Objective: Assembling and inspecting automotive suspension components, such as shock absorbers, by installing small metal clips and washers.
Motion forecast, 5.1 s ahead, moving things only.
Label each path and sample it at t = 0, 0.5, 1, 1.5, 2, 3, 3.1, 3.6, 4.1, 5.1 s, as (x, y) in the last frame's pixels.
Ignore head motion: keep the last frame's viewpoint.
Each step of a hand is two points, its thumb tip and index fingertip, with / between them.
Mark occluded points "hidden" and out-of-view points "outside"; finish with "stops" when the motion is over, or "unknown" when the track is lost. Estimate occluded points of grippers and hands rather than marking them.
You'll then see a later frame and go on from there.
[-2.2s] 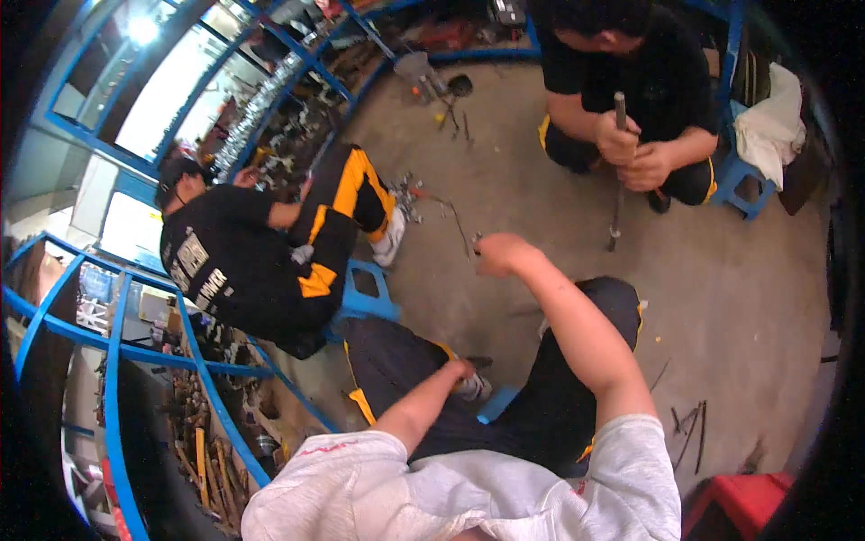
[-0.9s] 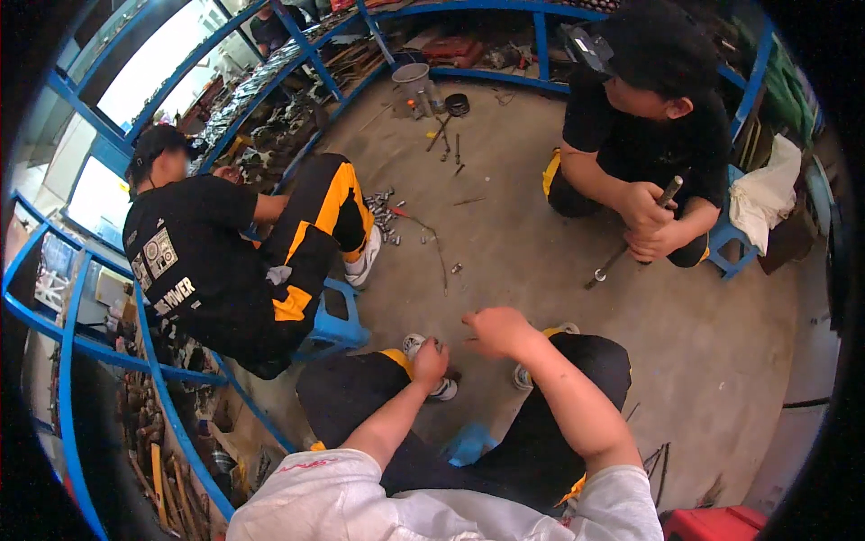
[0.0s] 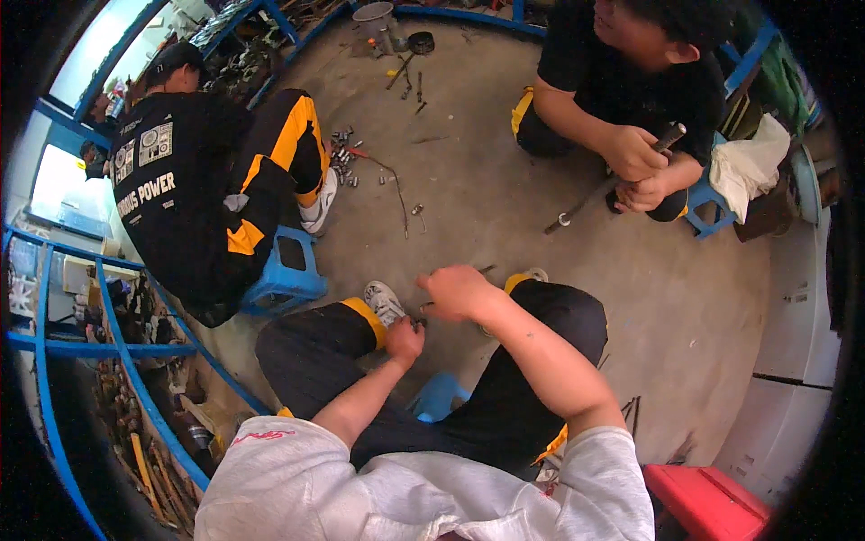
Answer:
dark flat metal bar: (418, 326) (415, 315) (419, 302) (423, 290) (420, 289) (418, 306) (417, 309) (419, 315) (421, 312) (427, 293)
thin metal pin: (427, 304) (435, 301) (440, 274) (443, 256) (444, 255) (437, 292) (434, 300) (433, 320) (432, 306) (440, 269)
left hand: (419, 322)/(409, 321) (410, 286)/(400, 289) (415, 279)/(410, 283) (419, 264)/(412, 266) (418, 261)/(410, 265) (420, 293)/(413, 296) (421, 296)/(413, 298) (411, 287)/(406, 290) (417, 296)/(410, 303) (425, 277)/(420, 283)
right hand: (432, 310)/(429, 289) (435, 308)/(433, 283) (436, 278)/(433, 257) (443, 261)/(440, 241) (443, 259)/(441, 241) (435, 298)/(435, 277) (433, 305)/(432, 284) (431, 323)/(433, 301) (432, 312)/(428, 291) (441, 275)/(440, 256)

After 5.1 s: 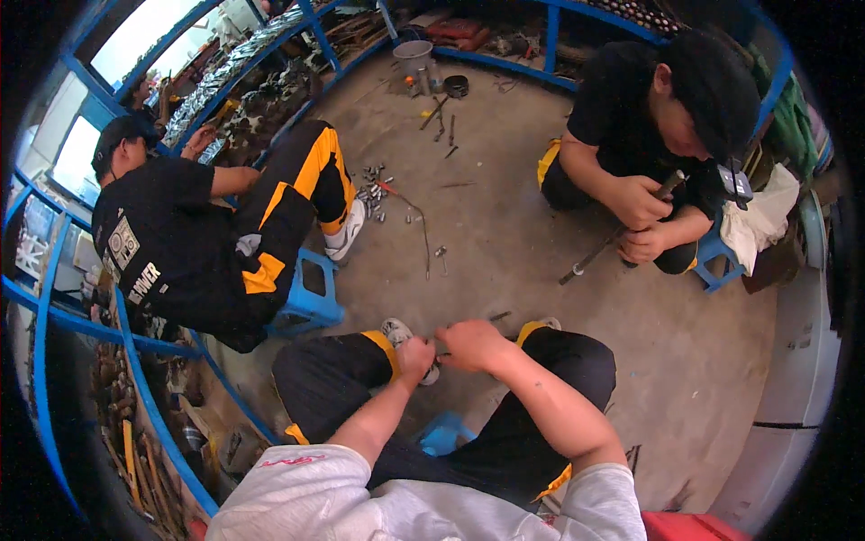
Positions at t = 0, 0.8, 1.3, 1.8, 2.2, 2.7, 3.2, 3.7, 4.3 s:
dark flat metal bar: (432, 357) (433, 355) (431, 356) (423, 369) (421, 374) (413, 375) (409, 363) (413, 368) (419, 374)
thin metal pin: (445, 354) (445, 357) (442, 361) (429, 381) (426, 389) (413, 393) hidden hidden (405, 357)
left hand: (432, 342)/(426, 346) (433, 335)/(425, 339) (429, 338)/(422, 342) (422, 350)/(415, 353) (421, 357)/(414, 360) (415, 361)/(407, 361) (409, 347)/(402, 345) (426, 359)/(424, 353) (424, 378)/(418, 373)
right hand: (445, 362)/(447, 341) (446, 363)/(446, 341) (443, 367)/(442, 345) (430, 388)/(434, 366) (428, 396)/(430, 375) (417, 402)/(422, 379) (414, 395)/(418, 379) (423, 374)/(425, 364) (410, 366)/(414, 346)

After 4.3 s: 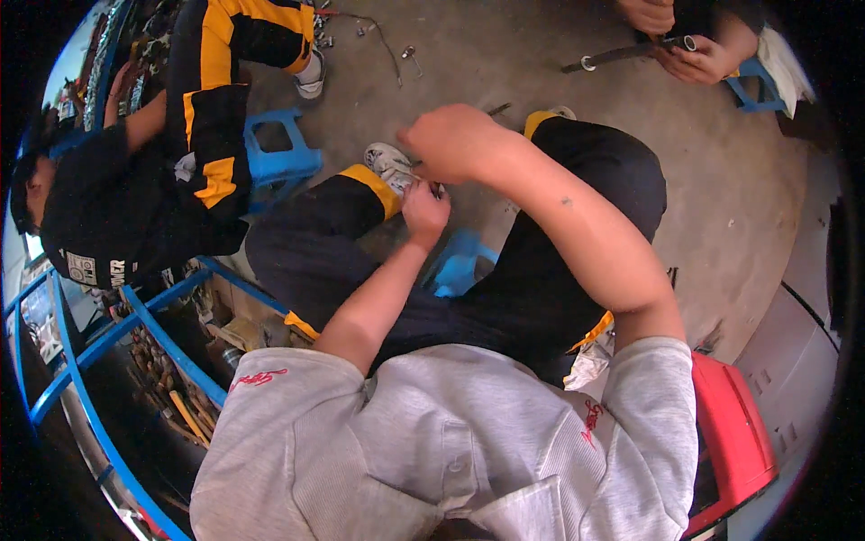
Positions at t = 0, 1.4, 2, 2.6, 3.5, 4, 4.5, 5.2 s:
dark flat metal bar: (437, 189) (447, 217) (460, 219) (434, 191) (435, 172) (422, 163) (419, 168) (445, 182)
thin metal pin: (416, 164) (431, 199) (457, 207) (460, 201) (463, 177) (456, 180) (458, 177) (461, 172)
left hand: (444, 192)/(435, 188) (470, 235)/(461, 242) (480, 239)/(469, 244) (434, 185)/(414, 181) (419, 136)/(408, 137) (406, 124)/(397, 126) (406, 134)/(393, 139) (456, 187)/(441, 183)
right hand: (427, 172)/(423, 149) (445, 207)/(438, 181) (465, 216)/(460, 190) (456, 207)/(449, 177) (461, 184)/(455, 159) (458, 184)/(456, 161) (456, 182)/(452, 166) (465, 183)/(459, 159)

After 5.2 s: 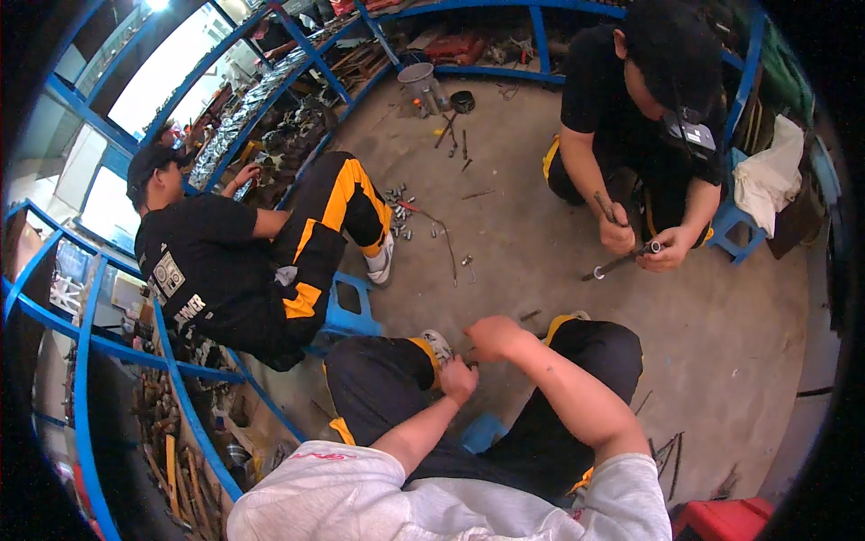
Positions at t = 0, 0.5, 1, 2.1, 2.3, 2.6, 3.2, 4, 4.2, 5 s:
dark flat metal bar: (465, 361) (469, 378) (452, 350) (449, 350) (462, 363) (470, 379) (465, 382) (443, 350) (448, 357) (461, 370)
left hand: (473, 367)/(461, 362) (479, 391)/(469, 385) (449, 339)/(441, 336) (452, 342)/(443, 344) (463, 357)/(454, 356) (477, 390)/(470, 389) (472, 381)/(466, 373) (445, 337)/(439, 337) (456, 348)/(448, 347) (461, 359)/(455, 360)
right hand: (472, 358)/(473, 339) (479, 362)/(480, 344) (470, 371)/(471, 361) (467, 360)/(469, 350) (470, 357)/(471, 344) (474, 358)/(475, 346) (469, 361)/(468, 355) (466, 363)/(464, 353) (463, 362)/(465, 352) (471, 369)/(472, 348)

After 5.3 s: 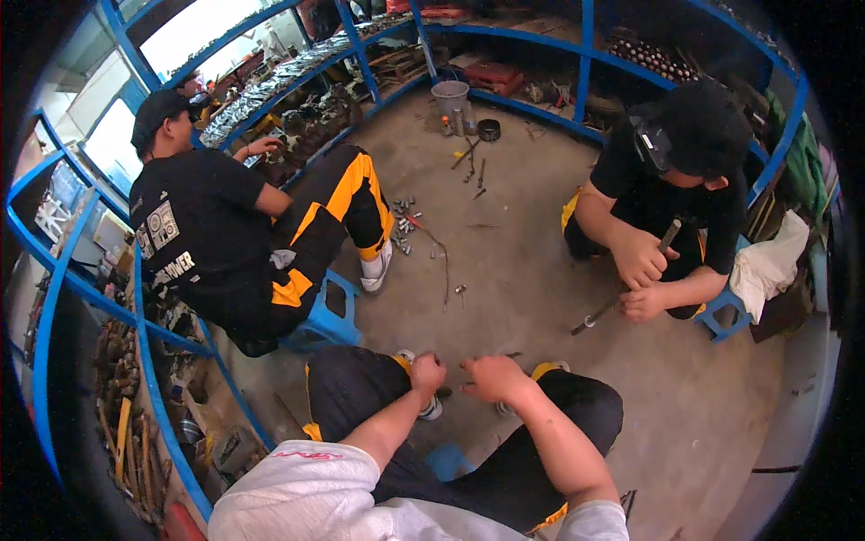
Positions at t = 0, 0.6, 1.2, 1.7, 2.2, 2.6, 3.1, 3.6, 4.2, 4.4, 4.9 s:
dark flat metal bar: (441, 387) (431, 369) (432, 380) (446, 386) (442, 383) (438, 365) (450, 377) (458, 387) (442, 381) (440, 375) (451, 382)
thin metal pin: (468, 383) (451, 391) (450, 394) (452, 389) (459, 385) (471, 365) (481, 361) (473, 350) (470, 375) stops
left hand: (442, 362)/(436, 361) (429, 322)/(422, 323) (434, 350)/(429, 350) (452, 386)/(444, 383) (442, 355)/(438, 355) (435, 327)/(430, 328) (448, 348)/(444, 349) (464, 384)/(456, 382) (443, 347)/(438, 345) (439, 338)/(433, 337) (456, 377)/(451, 373)
right hand: (465, 390)/(470, 370) (450, 393)/(453, 375) (445, 400)/(448, 380) (450, 394)/(454, 372) (457, 388)/(459, 365) (469, 370)/(472, 350) (481, 365)/(481, 346) (474, 356)/(473, 335) (469, 378)/(473, 361) (467, 382)/(472, 364) (468, 377)/(469, 358)

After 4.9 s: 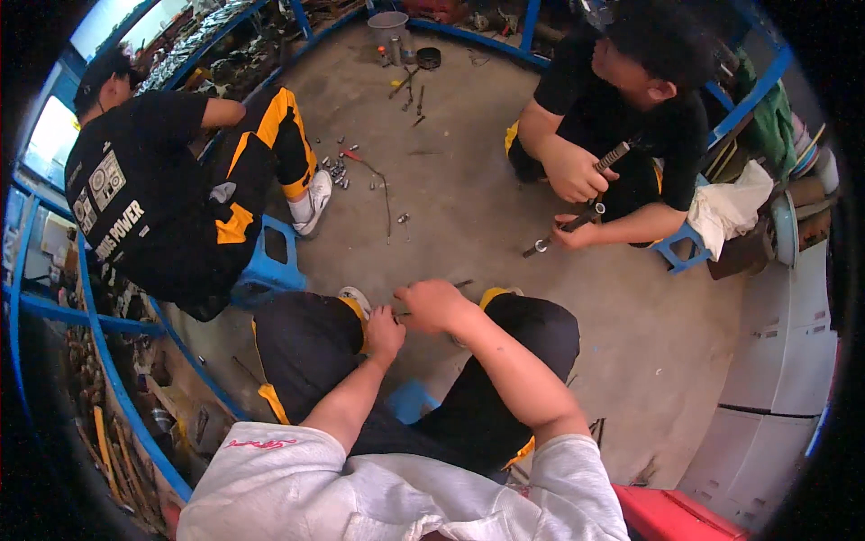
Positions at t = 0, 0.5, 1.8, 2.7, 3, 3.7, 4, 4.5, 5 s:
dark flat metal bar: (393, 322) (394, 321) (392, 318) (395, 314) (396, 317) (380, 333) (385, 336) (376, 330) (373, 322)
thin metal pin: (403, 315) (404, 310) (411, 305) (417, 299) (411, 303) (391, 327) (399, 331) (396, 338) (381, 335)
left hand: (398, 316)/(392, 312) (390, 303)/(385, 300) (391, 298)/(385, 299) (390, 288)/(384, 293) (394, 301)/(385, 303) (379, 327)/(377, 326) (379, 327)/(374, 325) (379, 301)/(368, 294) (378, 307)/(368, 302)
right hand: (405, 320)/(404, 299) (405, 313)/(403, 295) (416, 313)/(419, 296) (417, 304)/(419, 283) (415, 312)/(417, 291) (396, 338)/(395, 312) (398, 338)/(398, 313) (394, 342)/(396, 317) (384, 341)/(385, 321)

